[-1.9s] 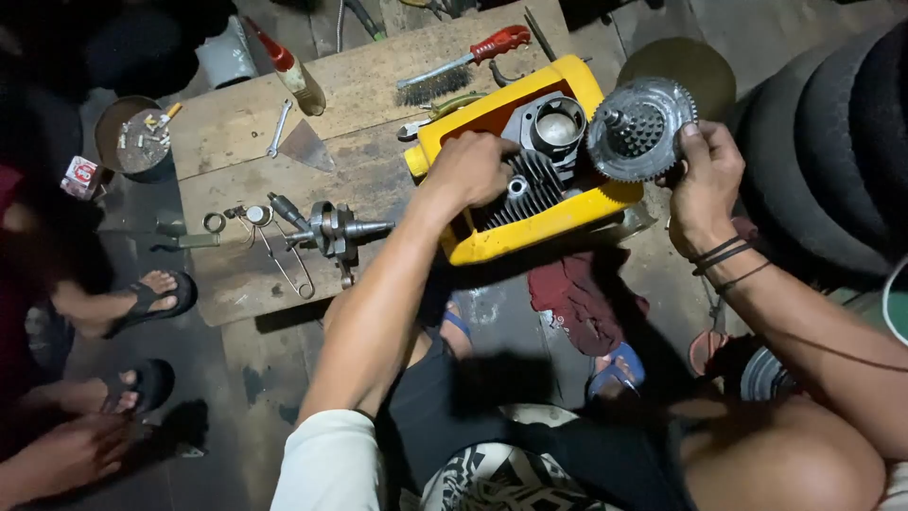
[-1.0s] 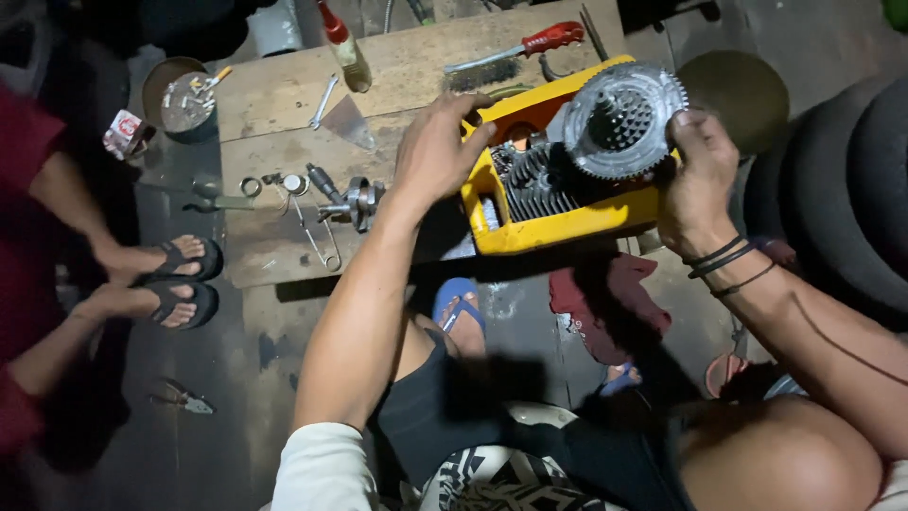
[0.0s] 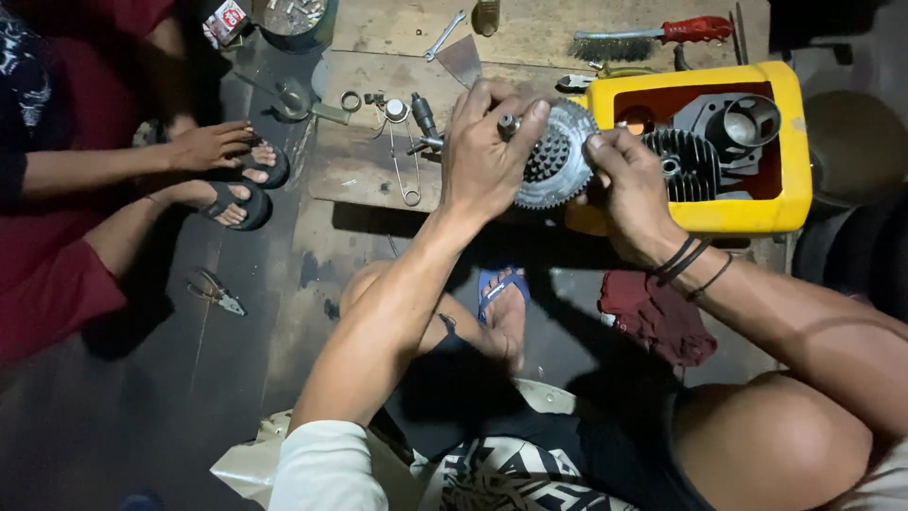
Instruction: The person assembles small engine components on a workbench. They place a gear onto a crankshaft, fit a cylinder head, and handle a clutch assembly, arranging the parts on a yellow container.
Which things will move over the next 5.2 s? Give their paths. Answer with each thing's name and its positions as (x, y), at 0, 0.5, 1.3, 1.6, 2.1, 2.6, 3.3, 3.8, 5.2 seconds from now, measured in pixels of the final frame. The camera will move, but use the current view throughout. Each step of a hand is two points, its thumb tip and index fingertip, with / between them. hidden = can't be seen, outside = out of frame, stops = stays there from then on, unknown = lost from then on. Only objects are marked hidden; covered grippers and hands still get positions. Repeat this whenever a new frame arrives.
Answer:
silver gear cluster on shaft: (545, 152) (434, 158) (356, 167) (356, 167) (367, 168) stops
left hand: (540, 114)/(536, 103) (431, 105)/(433, 104) (336, 132)/(332, 154) (340, 131)/(317, 118) (592, 120)/(598, 81) (826, 308)/(840, 295) (780, 305)/(787, 291) (783, 294)/(784, 276) (769, 298)/(768, 270)
right hand: (592, 144)/(591, 156) (592, 174)/(578, 165) (584, 200)/(583, 182) (582, 237)/(583, 221) (749, 222)/(757, 198) (897, 463)/(907, 436) outside outside outside

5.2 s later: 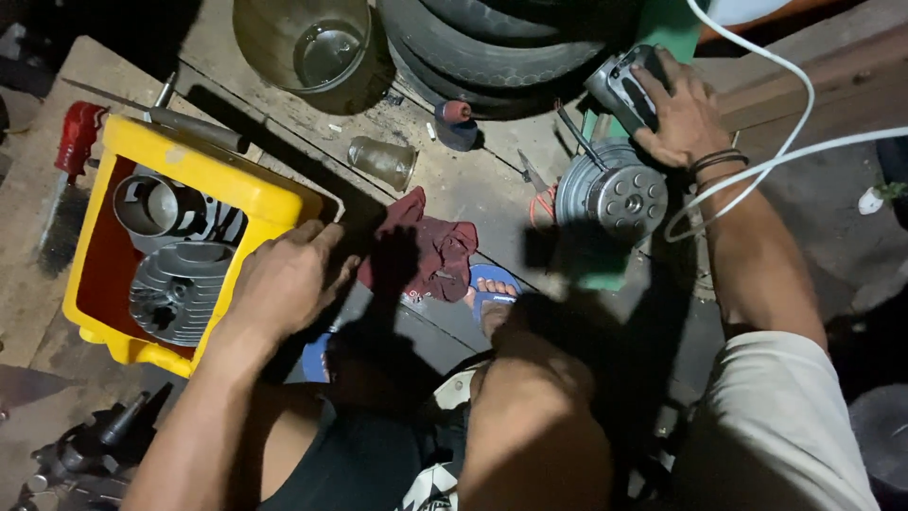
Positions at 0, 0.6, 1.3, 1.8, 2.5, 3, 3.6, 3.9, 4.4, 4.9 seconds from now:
round studded clutch assembly: (630, 200) (630, 200) (624, 198) (644, 189) (418, 252) (95, 213) (121, 217) (111, 218) (126, 206) (124, 209)
gray hollow cast metal housing: (629, 88) (641, 99) (608, 131) stops
left hand: (358, 262)/(343, 230) (350, 264)/(336, 225) (340, 273)/(331, 242) (322, 288)/(316, 255) (331, 302)/(322, 274) (337, 339)/(315, 312) (320, 375)/(309, 343) (322, 371)/(305, 344) (323, 353)/(304, 322) (330, 307)/(357, 271)
right hand: (635, 132)/(636, 65) (644, 137)/(673, 75) (590, 239)/(632, 160) (621, 224)/(669, 143) (509, 219)/(395, 208) (130, 249)/(39, 149) (168, 250)/(60, 179) (158, 263)/(60, 186) (151, 189)/(114, 130) (347, 180)/(336, 138)

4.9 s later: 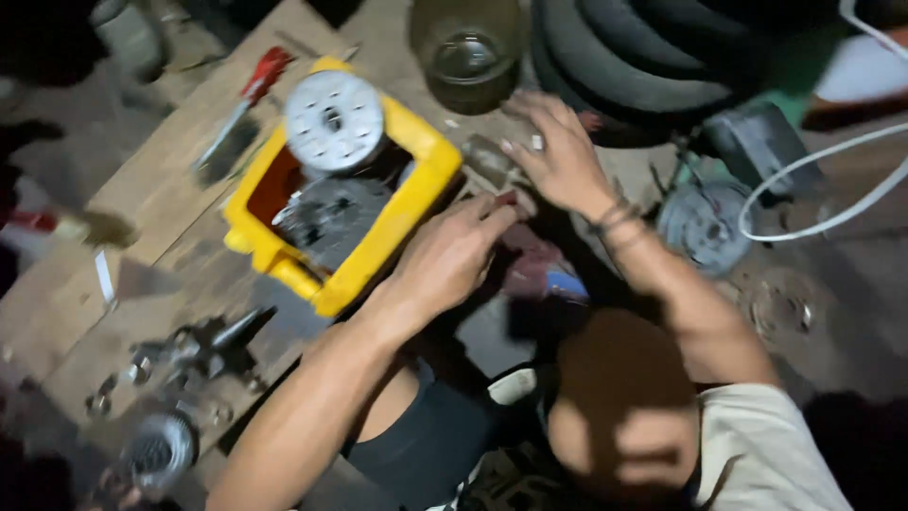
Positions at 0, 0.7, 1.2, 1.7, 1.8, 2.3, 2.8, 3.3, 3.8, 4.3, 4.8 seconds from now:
round metal flywheel with rod: (705, 226) (705, 236) (674, 222) (681, 226) (683, 231) (692, 232) (683, 232) (687, 229) (672, 225) (663, 221) (670, 233)
left hand: (482, 243)/(519, 214) (539, 249)/(534, 220) (525, 256)/(514, 227) (503, 267)/(491, 241) (504, 267)/(490, 241) (506, 269)/(491, 242) (502, 269)/(486, 245) (501, 268)/(486, 241) (497, 265)/(491, 232) (497, 270)/(484, 241) (495, 268)/(490, 235)
right hand: (504, 145)/(507, 106) (730, 225)/(751, 235) (693, 218)/(730, 221) (707, 219)/(735, 228) (711, 221)/(735, 228) (720, 230)/(743, 233) (709, 226)/(733, 231) (712, 228)/(747, 227) (691, 219)/(718, 223) (688, 215)/(703, 221) (709, 239)/(720, 248)

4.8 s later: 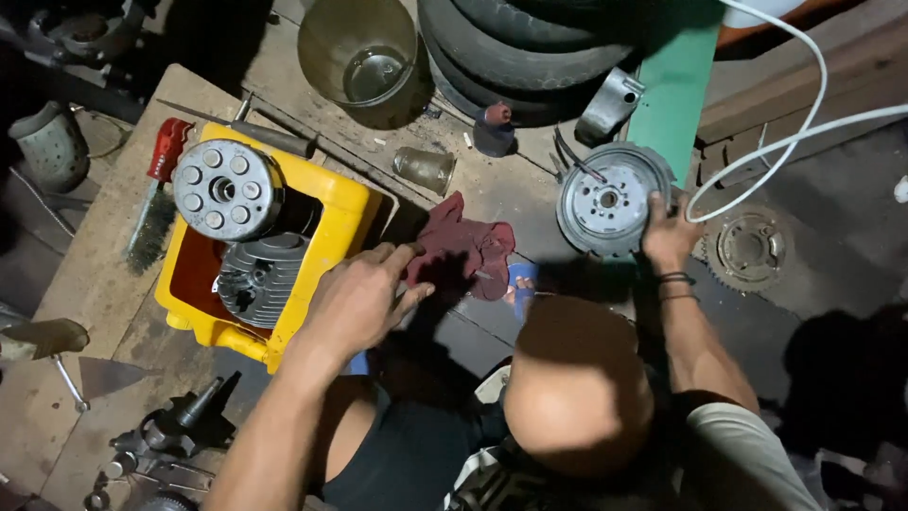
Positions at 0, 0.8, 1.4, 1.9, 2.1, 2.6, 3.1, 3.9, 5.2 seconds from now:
round studded clutch assembly: (226, 190) (226, 190) (226, 190) (226, 190) (226, 190) (226, 190) (226, 190) (183, 223) (32, 333)
gray hollow cast metal housing: (609, 106) (609, 106) (609, 106) (620, 99) (609, 96) (614, 112) (388, 252) (80, 332) (95, 317)
round metal flywheel with rod: (611, 199) (652, 216) (649, 216) (622, 225) stops
left hand: (425, 291)/(416, 258) (437, 288)/(427, 257) (436, 286)/(426, 255) (438, 275)/(419, 245) (436, 274)/(417, 239) (431, 277)/(411, 248) (358, 238)/(315, 186) (92, 347)/outside (130, 315)/(37, 309)
right hand: (654, 193)/(667, 199) (697, 224)/(698, 220) (696, 205)/(704, 213) (602, 102)/(643, 73) (595, 79)/(649, 67) (672, 79)/(678, 70) (564, 135)/(546, 100) (202, 261)/(193, 212) (262, 274)/(312, 238)

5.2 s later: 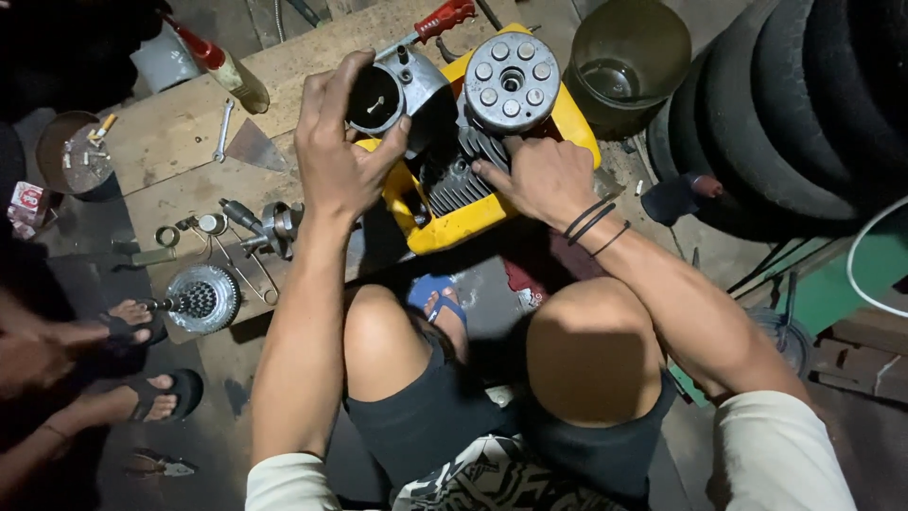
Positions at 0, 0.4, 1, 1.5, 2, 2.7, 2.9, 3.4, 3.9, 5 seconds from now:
gray hollow cast metal housing: (403, 98) (402, 90) (393, 90) (367, 87) (346, 86) (433, 132) (445, 135) (442, 145) (437, 153) (476, 154)
dark finned cylinder head: (467, 169) (470, 168) (452, 172) (453, 154) (500, 121) (560, 106) (571, 101) (567, 103) (570, 101) (609, 80)
left hand: (403, 117)/(365, 59) (399, 104)/(356, 47) (390, 102)/(343, 48) (359, 102)/(300, 46) (330, 100)/(262, 47) (418, 98)/(390, 53) (418, 93)/(407, 67) (410, 97)/(406, 84) (402, 126)/(379, 108) (448, 170)/(449, 116)
right hand: (473, 165)/(522, 167) (480, 183)/(509, 143) (445, 207)/(460, 140) (450, 176)/(471, 135) (531, 128)/(552, 83) (598, 115)/(615, 80) (612, 112)/(628, 77) (605, 111)/(621, 79) (610, 109)/(626, 73) (655, 102)/(667, 68)

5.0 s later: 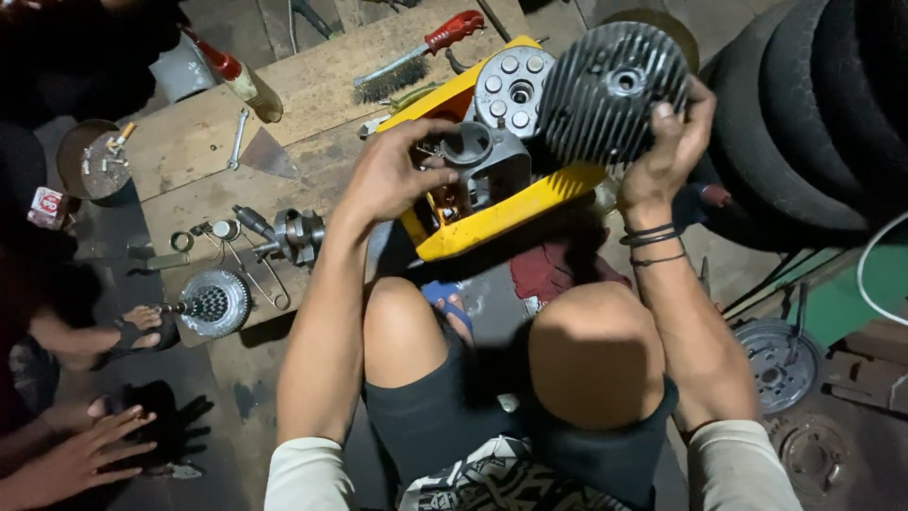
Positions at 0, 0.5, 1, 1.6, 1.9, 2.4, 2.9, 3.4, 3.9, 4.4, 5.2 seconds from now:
dark finned cylinder head: (616, 94) (629, 85) (454, 65) (434, 128) (429, 133) (436, 126) (434, 117) (427, 106) (427, 114) (416, 115) (416, 115)
left hand: (456, 180)/(457, 127) (444, 158)/(442, 117) (478, 207)/(451, 149) (428, 165)/(382, 106) (438, 183)/(398, 103) (448, 187)/(398, 99) (440, 158)/(400, 93) (425, 142)/(403, 90) (415, 163)/(389, 102) (394, 158)/(366, 112) (273, 188)/(273, 174)
right hand: (661, 115)/(673, 81) (677, 100)/(688, 73) (479, 2)/(479, 29) (397, 72)/(457, 38) (401, 85)/(464, 81) (462, 46)/(490, 36) (520, 92)/(532, 77) (518, 102)/(551, 67) (540, 81)/(560, 52) (555, 66)/(564, 48) (613, 41)/(607, 29)

